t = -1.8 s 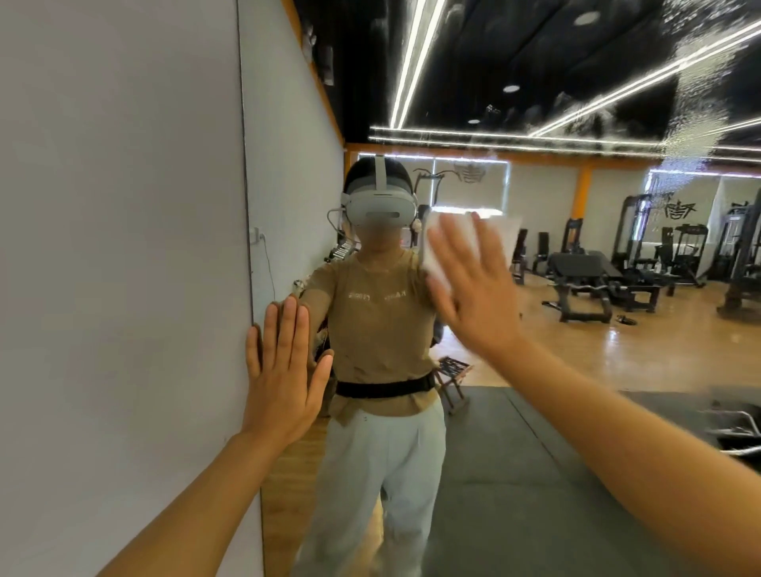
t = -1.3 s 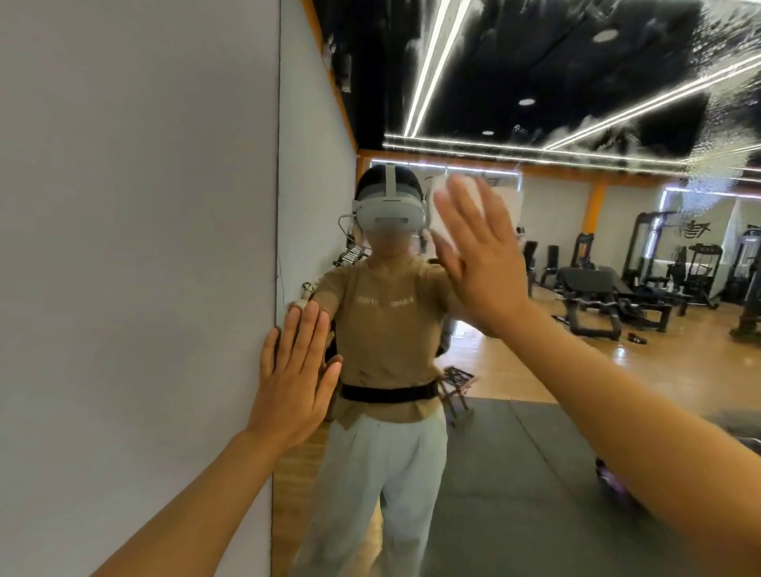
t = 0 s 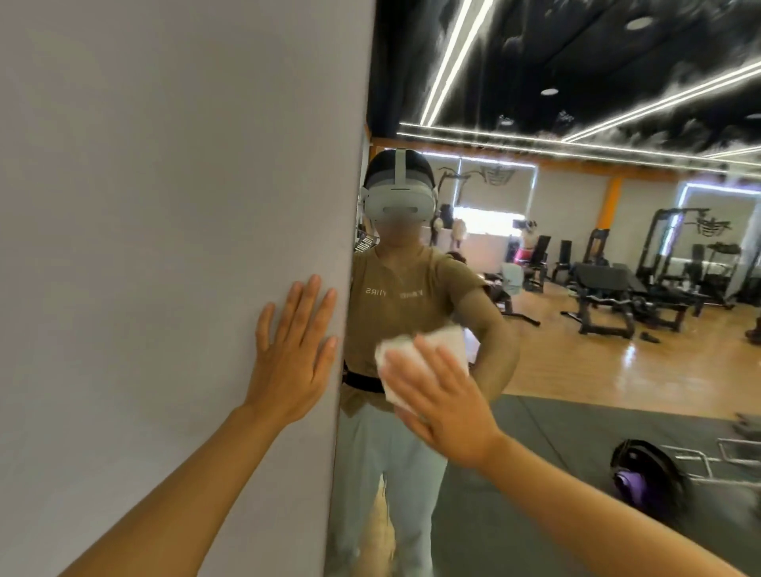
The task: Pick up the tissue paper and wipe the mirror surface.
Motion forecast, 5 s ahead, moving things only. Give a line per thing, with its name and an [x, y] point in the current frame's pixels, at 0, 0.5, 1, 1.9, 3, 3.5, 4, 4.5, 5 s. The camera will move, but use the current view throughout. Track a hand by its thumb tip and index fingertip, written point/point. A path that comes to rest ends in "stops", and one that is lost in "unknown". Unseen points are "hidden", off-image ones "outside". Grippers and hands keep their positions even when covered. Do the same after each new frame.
white folded tissue paper: [422, 363] [493, 117] [385, 350] [379, 354] [389, 348] [382, 409] [473, 326] [415, 464] [536, 364]
left hand: [329, 336]/[327, 287] [328, 338]/[327, 291] [326, 344]/[325, 297] [320, 345]/[324, 298] [324, 422]/[322, 380] [327, 419]/[321, 382] [326, 423]/[320, 384] [337, 439]/[327, 393] [398, 440]/[398, 412]
right hand: [397, 397]/[385, 357] [454, 135]/[469, 90] [371, 387]/[347, 352] [371, 393]/[340, 358] [375, 375]/[360, 337] [352, 439]/[346, 396] [435, 336]/[447, 293] [394, 493]/[379, 455] [502, 384]/[505, 337]

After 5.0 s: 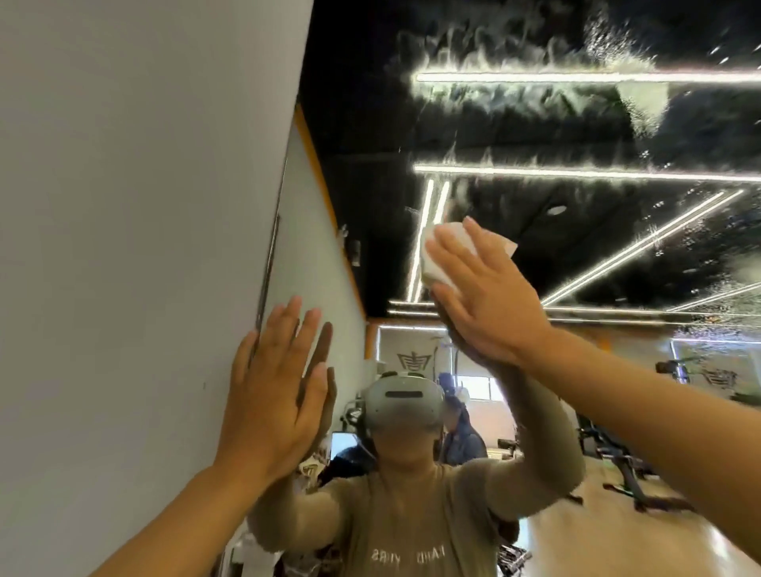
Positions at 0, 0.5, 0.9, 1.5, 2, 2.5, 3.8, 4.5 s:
white folded tissue paper: [466, 253] [518, 259] [544, 335] [620, 242] [605, 346] [636, 429] [645, 428] [657, 568]
left hand: [323, 363]/[317, 303] [390, 410]/[398, 344] [407, 412]/[404, 352] [447, 424]/[444, 364] [444, 427]/[440, 368] [444, 422]/[437, 366] [466, 526]/[449, 451] [465, 535]/[449, 456]
right hand: [437, 280]/[432, 240] [506, 290]/[486, 255] [527, 379]/[498, 334] [588, 259]/[572, 227] [599, 388]/[562, 350] [619, 477]/[583, 425] [614, 454]/[595, 400] outside/[593, 520]

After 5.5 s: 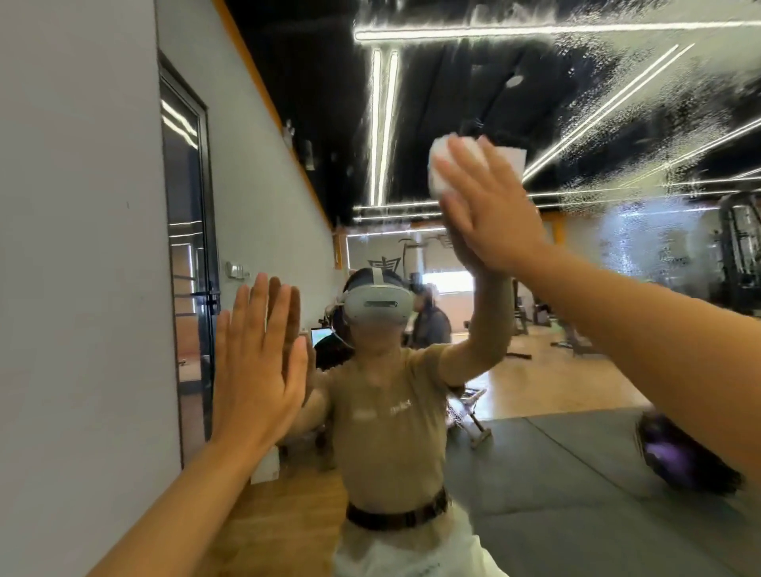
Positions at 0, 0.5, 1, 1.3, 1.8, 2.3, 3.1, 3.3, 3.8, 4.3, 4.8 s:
white folded tissue paper: [474, 168] [386, 364] [385, 220] [345, 382] [353, 187] [302, 278] [227, 292] [219, 165] [222, 376] [226, 290] [238, 430]
left hand: [301, 337]/[278, 278] [280, 352]/[256, 298] [279, 349]/[258, 303] [213, 361]/[188, 311] [192, 379]/[175, 326] [185, 386]/[176, 337] [166, 392]/[171, 347] [166, 393]/[168, 347] [161, 392]/[159, 345] [157, 393]/[155, 346] [163, 399]/[152, 348]
right hand: [444, 193]/[437, 155] [384, 409]/[349, 382] [354, 249]/[347, 208] [343, 432]/[311, 404] [319, 214]/[313, 177] [299, 320]/[263, 290] [224, 332]/[197, 303] [190, 194]/[187, 156] [216, 426]/[187, 397] [197, 326]/[191, 285] [230, 469]/[200, 445]

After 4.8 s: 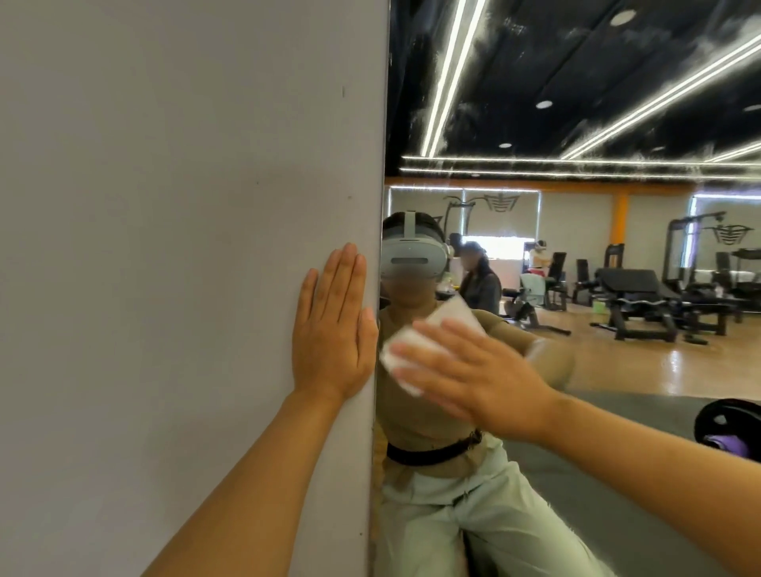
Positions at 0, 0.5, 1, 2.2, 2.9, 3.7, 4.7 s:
white folded tissue paper: [432, 345] [498, 337] [567, 205] [681, 273] outside outside outside
left hand: [363, 304]/[355, 252] [362, 309]/[353, 256] [363, 308]/[354, 259] [499, 413]/[477, 353] [556, 432]/[530, 375] [556, 433]/[530, 376] [598, 489]/[570, 425]
right hand: [424, 380]/[394, 354] [471, 371]/[457, 329] [537, 235]/[525, 190] [646, 307]/[636, 258] [749, 196]/[748, 149] outside [745, 330]/[744, 281]

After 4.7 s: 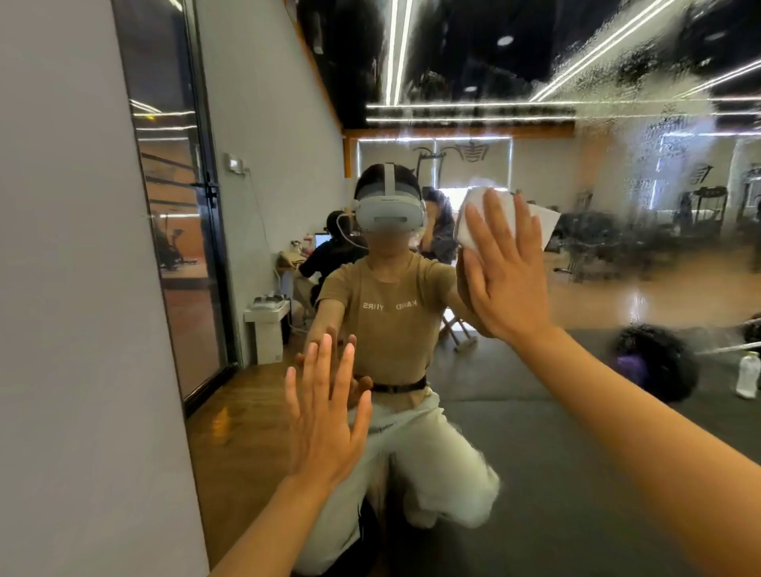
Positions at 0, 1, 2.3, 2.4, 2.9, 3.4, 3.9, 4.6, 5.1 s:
white folded tissue paper: [505, 221] [513, 264] [427, 461] [424, 435] [407, 348] [371, 385] [330, 422] [300, 279] [263, 412]
left hand: [365, 389]/[343, 340] [367, 396]/[342, 348] [328, 445]/[305, 399] [323, 445]/[302, 398] [310, 446]/[289, 399] [287, 451]/[274, 404] [278, 461]/[260, 411] [192, 433]/[171, 389] [171, 430]/[157, 385]
right hand: [472, 248]/[476, 205] [482, 286]/[487, 247] [437, 493]/[393, 470] [433, 462]/[388, 444] [383, 379]/[372, 339] [379, 412]/[336, 390] [319, 468]/[292, 434] [277, 301]/[272, 261] [262, 455]/[220, 427]

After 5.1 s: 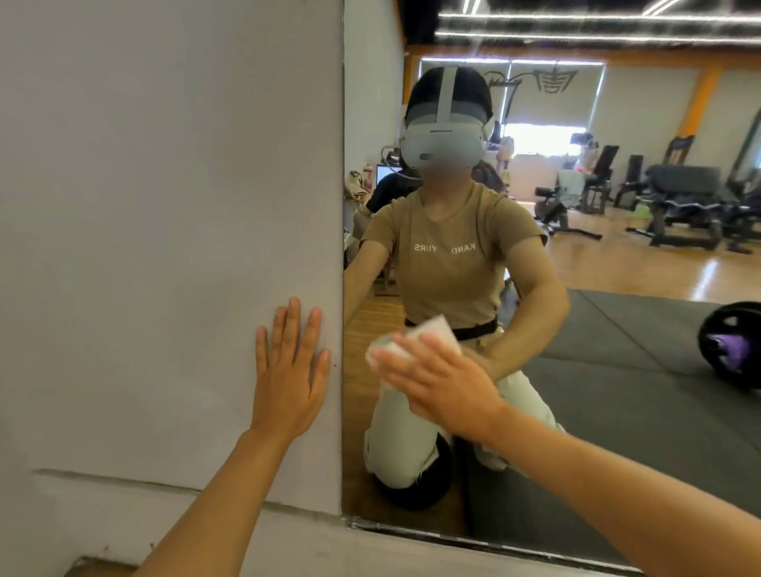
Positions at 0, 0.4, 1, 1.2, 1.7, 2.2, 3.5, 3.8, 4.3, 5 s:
white folded tissue paper: [414, 346] [419, 211] [391, 277] [402, 195] [397, 450] [393, 405] [451, 505] [471, 477] [502, 519] [620, 435]
left hand: [323, 351]/[311, 305] [323, 351]/[313, 307] [315, 350]/[311, 308] [316, 351]/[311, 308] [322, 422]/[315, 378] [325, 443]/[314, 401] [372, 478]/[348, 436] [379, 481]/[352, 444] [407, 503]/[384, 463] [458, 515]/[441, 470]
right hand: [409, 388]/[375, 356] [378, 240]/[376, 190] [373, 303]/[349, 267] [380, 219]/[377, 172] [410, 483]/[363, 458] [368, 432]/[357, 400] [450, 538]/[418, 511] [480, 495]/[445, 472] [521, 546]/[476, 528] [604, 455]/[592, 424]

